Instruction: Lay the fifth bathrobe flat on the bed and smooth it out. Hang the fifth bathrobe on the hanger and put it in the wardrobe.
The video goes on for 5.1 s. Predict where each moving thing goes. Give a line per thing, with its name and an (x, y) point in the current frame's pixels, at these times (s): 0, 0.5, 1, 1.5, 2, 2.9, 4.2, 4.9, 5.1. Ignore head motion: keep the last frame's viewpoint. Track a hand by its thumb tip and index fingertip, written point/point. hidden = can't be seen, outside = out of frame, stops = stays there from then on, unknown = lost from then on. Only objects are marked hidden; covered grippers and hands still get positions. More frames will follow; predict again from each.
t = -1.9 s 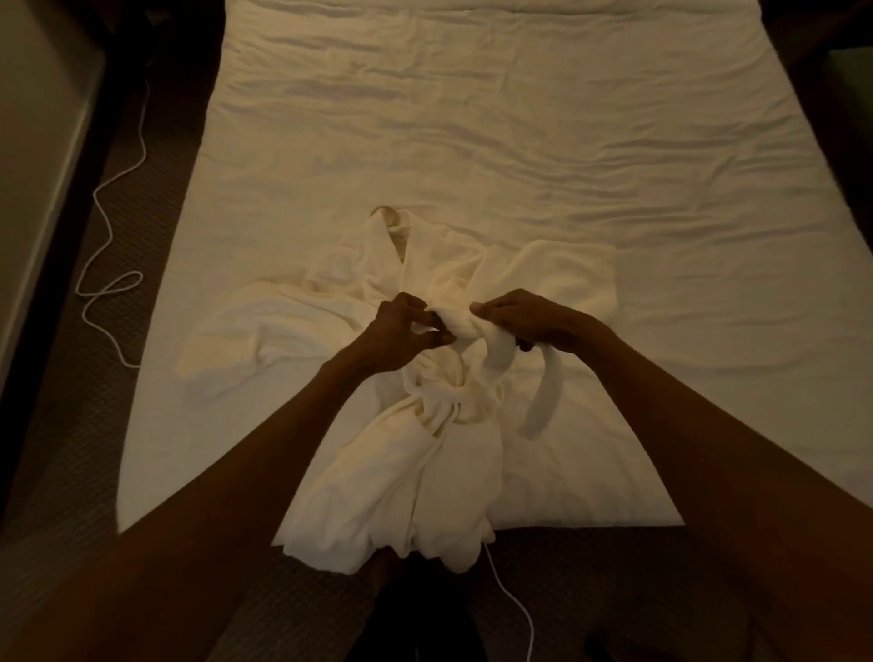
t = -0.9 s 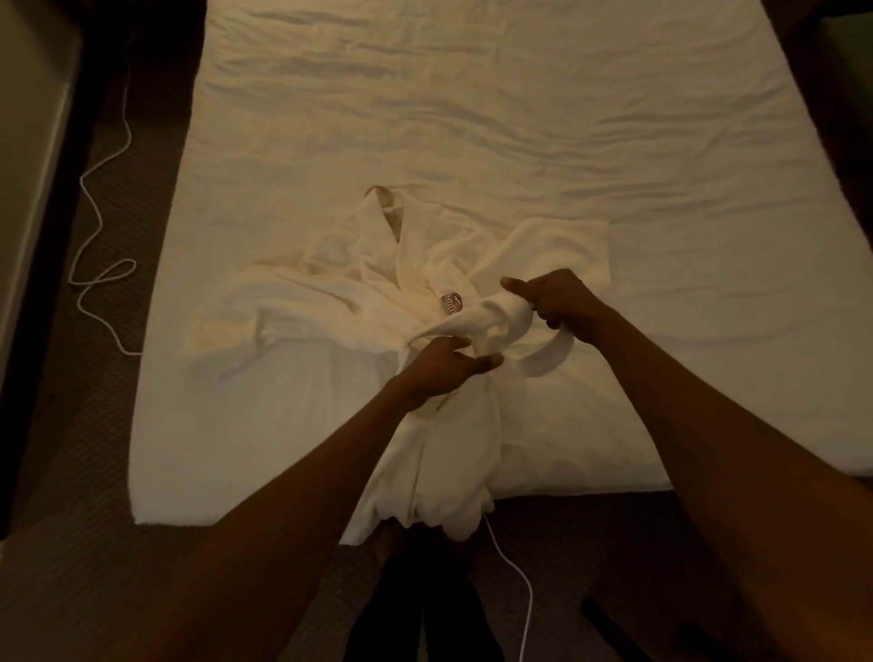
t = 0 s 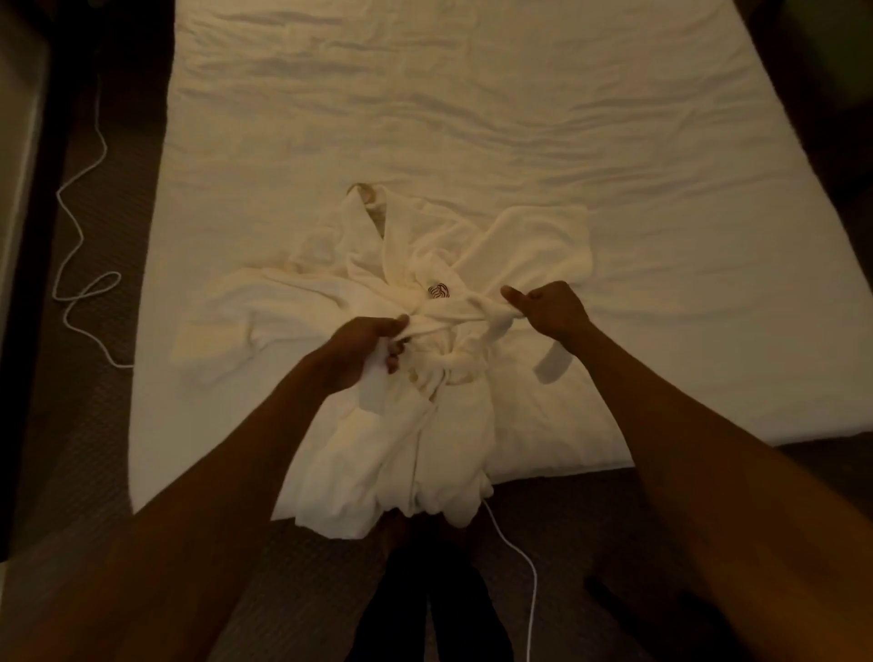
white bathrobe: (423, 341) (414, 343) (399, 340) (410, 337) (417, 337) (204, 239) hidden hidden hidden
beige clothes hanger: (370, 202) (370, 202) (370, 202) (369, 190) (373, 201) outside hidden hidden hidden
left hand: (409, 322)/(408, 334) (291, 345)/(295, 364) (330, 292)/(323, 281) (348, 189)/(346, 186) (361, 180)/(360, 186) outside unknown
right hand: (503, 288)/(537, 319) (542, 327)/(567, 345) (479, 271)/(494, 274) (421, 217)/(431, 210) (398, 205)/(418, 205) outside unknown

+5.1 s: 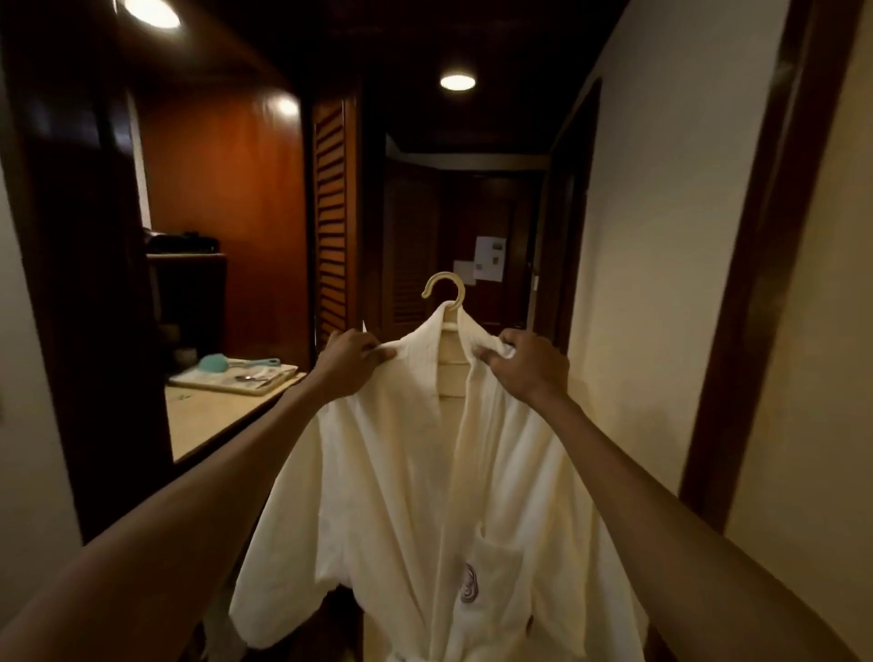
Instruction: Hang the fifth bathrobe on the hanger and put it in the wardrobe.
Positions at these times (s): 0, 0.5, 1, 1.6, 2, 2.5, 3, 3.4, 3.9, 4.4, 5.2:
white bathrobe: (436, 532) (437, 417) (471, 373) (453, 337) (425, 317) (386, 298) (343, 293) (326, 288) (320, 288) (320, 289) (324, 296)
beige clothes hanger: (450, 325) (457, 294) (475, 289) (454, 273) (422, 263) (376, 248) (331, 234) (314, 232) stops
left hand: (388, 349)/(381, 364) (419, 305)/(411, 315) (449, 299)/(445, 307) (433, 280)/(432, 287) (404, 268)/(399, 274) (367, 252)/(359, 258) (321, 244)/(307, 240) (305, 247)/(296, 241) (300, 248)/(292, 244) (299, 252)/(292, 250) (307, 259)/(299, 257)
right hand: (475, 345)/(493, 342) (470, 306)/(485, 315) (487, 297)/(495, 302) (463, 278)/(471, 283) (431, 268)/(440, 275) (385, 253)/(392, 259) (343, 240)/(345, 240) (325, 235)/(328, 237) (316, 236)/(319, 236) (321, 248)/(319, 245) (324, 251)/(325, 254)

